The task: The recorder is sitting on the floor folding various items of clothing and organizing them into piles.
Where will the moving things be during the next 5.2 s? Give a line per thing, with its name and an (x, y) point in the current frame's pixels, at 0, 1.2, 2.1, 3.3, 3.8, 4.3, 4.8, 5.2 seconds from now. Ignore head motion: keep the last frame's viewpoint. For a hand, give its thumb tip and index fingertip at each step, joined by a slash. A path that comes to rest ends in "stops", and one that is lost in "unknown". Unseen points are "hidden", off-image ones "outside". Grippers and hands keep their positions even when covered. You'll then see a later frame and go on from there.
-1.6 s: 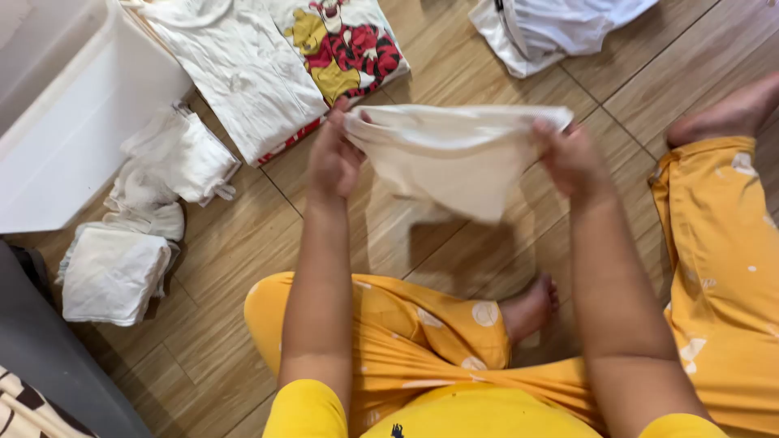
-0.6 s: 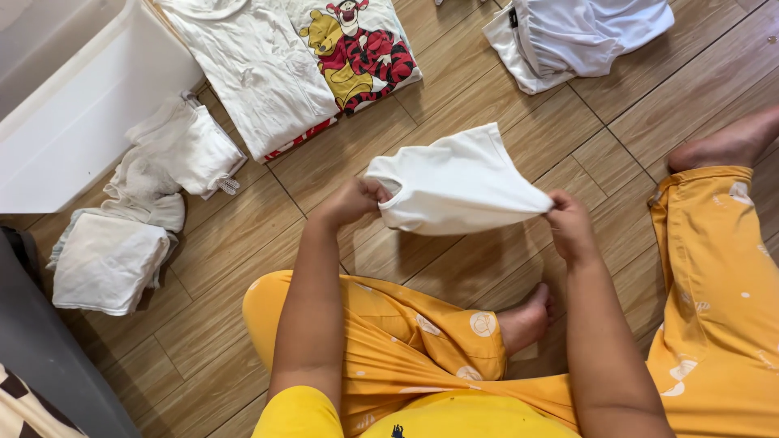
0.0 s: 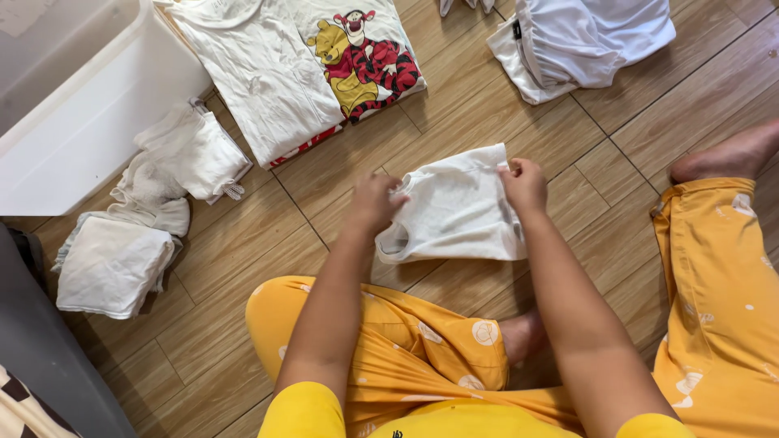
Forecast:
small white tank top: (453, 209) (453, 180) (456, 111) (451, 179) (453, 191) stops
left hand: (405, 196)/(398, 184) (393, 214)/(394, 210) (359, 136)/(344, 104) (393, 172)/(390, 163) (382, 173)/(389, 171) (422, 188)/(416, 190) (431, 177)/(420, 177) (416, 189)/(388, 166)
right hand: (500, 169)/(513, 164) (510, 206)/(524, 192) (546, 106)/(560, 91) (508, 138)/(506, 126) (530, 176)/(529, 173) (506, 191)/(499, 182) (474, 198)/(483, 171) (474, 196)/(484, 168)

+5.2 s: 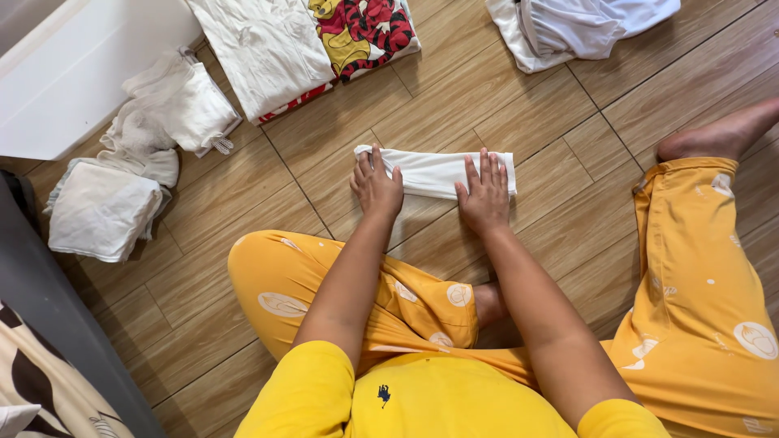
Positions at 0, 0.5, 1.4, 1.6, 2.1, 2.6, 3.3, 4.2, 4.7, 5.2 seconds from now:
small white tank top: (435, 173) (437, 179) (413, 175) (419, 179) (369, 138) (151, 158) (147, 173) stops
white T-shirt with star print: outside outside outside outside outside outside outside outside (461, 86) (404, 234)
crumpled plain white garment: hidden hidden hidden hidden hidden outside outside outside outside (449, 121)
left hand: (400, 172)/(373, 147) (460, 213)/(450, 171) (394, 161)/(371, 157) (392, 161)/(379, 168) (351, 127)/(378, 145) (141, 175)/(134, 172) (204, 114)/(200, 114) (393, 103)/(385, 86) (435, 145)/(422, 130) (389, 217)/(405, 205)
right hand: (457, 183)/(470, 155) (486, 183)/(514, 172) (438, 180)/(450, 181) (439, 164)/(454, 161) (363, 181)/(361, 165) (291, 201)/(280, 187) (371, 147)/(371, 128) outside (446, 169)/(447, 169) (452, 175)/(450, 167)

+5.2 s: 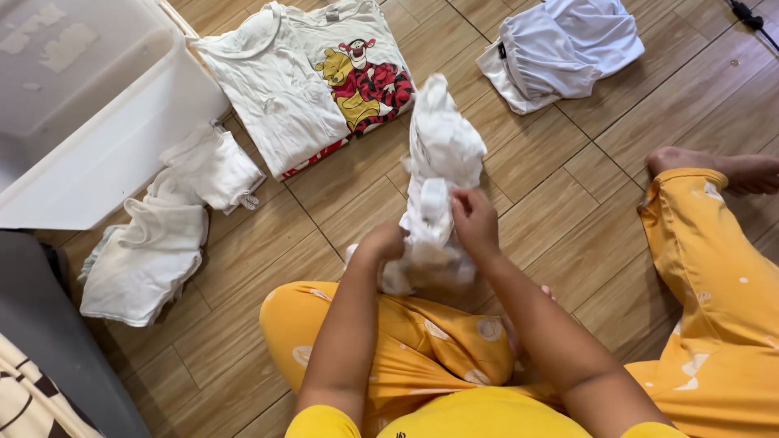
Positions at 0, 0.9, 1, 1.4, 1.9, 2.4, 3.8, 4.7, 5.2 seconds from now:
white T-shirt with star print: (411, 262) (405, 202) (404, 199) (395, 199) (412, 197) (465, 157) (454, 227) (469, 151) (449, 196)
crumpled plain white garment: (443, 152) (579, 169) (557, 185) (556, 173) (614, 123) stops
left hand: (395, 248)/(409, 235) (355, 192)/(352, 184) (362, 187)/(351, 183) (361, 198)/(321, 194) (390, 202)/(395, 189) (347, 163)/(365, 155) (343, 185)/(347, 186) (325, 173)/(317, 179) (330, 210)/(323, 203)
right hand: (451, 202)/(448, 195) (588, 197)/(603, 207) (533, 231)/(538, 231) (539, 185)/(553, 185) (424, 238)/(435, 231) (636, 164)/(640, 165) (528, 192)/(537, 190) (584, 187)/(597, 190) (557, 212)/(551, 202)

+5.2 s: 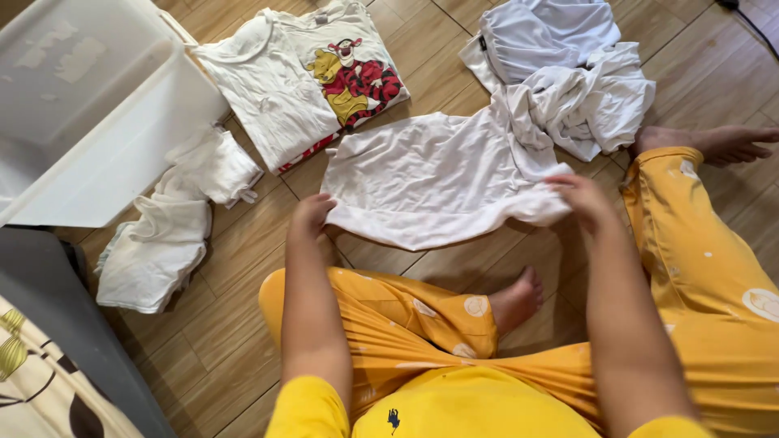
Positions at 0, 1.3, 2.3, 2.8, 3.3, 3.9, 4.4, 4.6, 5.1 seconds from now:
white T-shirt with star print: (438, 176) (465, 175) (440, 134) (428, 202) (417, 190) (423, 217) (422, 219) (417, 219) (416, 206)
left hand: (331, 199)/(325, 192) (315, 276)/(308, 269) (256, 229)/(253, 220) (299, 278)/(304, 279) (301, 231)/(304, 240) (303, 268)/(296, 263) (314, 193)/(304, 194) (296, 194)/(293, 199) (280, 189)/(277, 189)
right hand: (551, 190)/(545, 181) (635, 169)/(628, 152) (609, 134)/(597, 127) (584, 231)/(581, 237) (527, 176)/(543, 177) (554, 208)/(565, 203) (474, 149)/(481, 146) (499, 127)/(500, 130) (505, 109)/(505, 119)

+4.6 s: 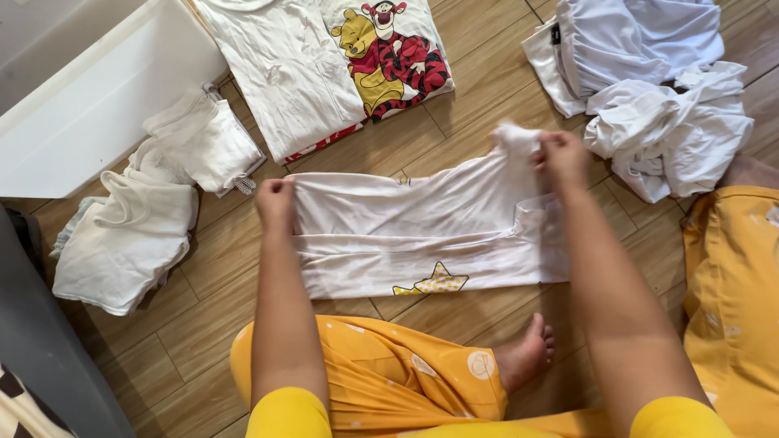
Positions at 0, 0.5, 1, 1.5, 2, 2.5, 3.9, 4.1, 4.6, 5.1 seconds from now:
white T-shirt with star print: (428, 229) (431, 208) (433, 199) (432, 191) (449, 195) (456, 228) (475, 259) stops
left hand: (291, 180)/(287, 185) (272, 173)/(268, 171) (277, 169)/(268, 162) (292, 175)/(282, 161) (293, 177)/(289, 172) (283, 181)/(279, 178) (502, 262)/(516, 252) (418, 223)/(415, 214) (377, 198)/(343, 172) (395, 191)/(358, 170)
right hand: (541, 137)/(540, 139) (553, 117)/(550, 128) (580, 129)/(583, 133) (562, 99)/(573, 97) (607, 106)/(619, 91) (599, 122)/(609, 108) (598, 229)/(591, 224) (569, 213)/(571, 190) (552, 184)/(582, 157) unknown

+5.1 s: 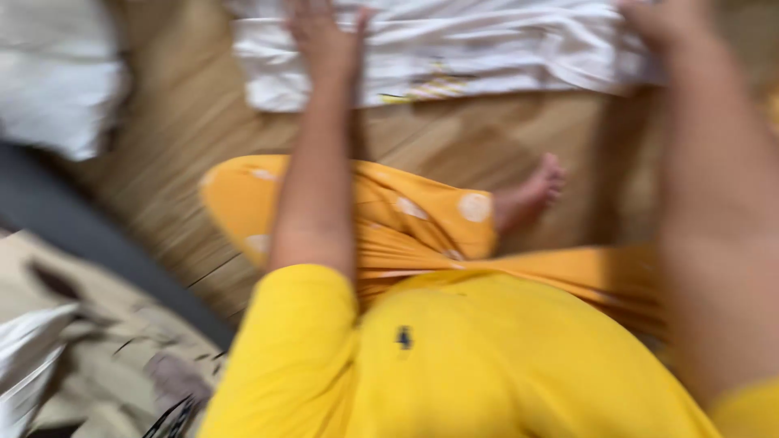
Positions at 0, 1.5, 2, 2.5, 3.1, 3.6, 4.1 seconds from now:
white T-shirt with star print: (444, 46) (425, 51) (435, 68) (433, 76) (433, 79) (447, 69) (489, 63)
left hand: (367, 12)/outside (209, 11)/(202, 8) (212, 60)/(208, 48) (245, 73)/(245, 71) (286, 75)/(258, 74) (310, 43)/(306, 40) (436, 57)/(438, 39)

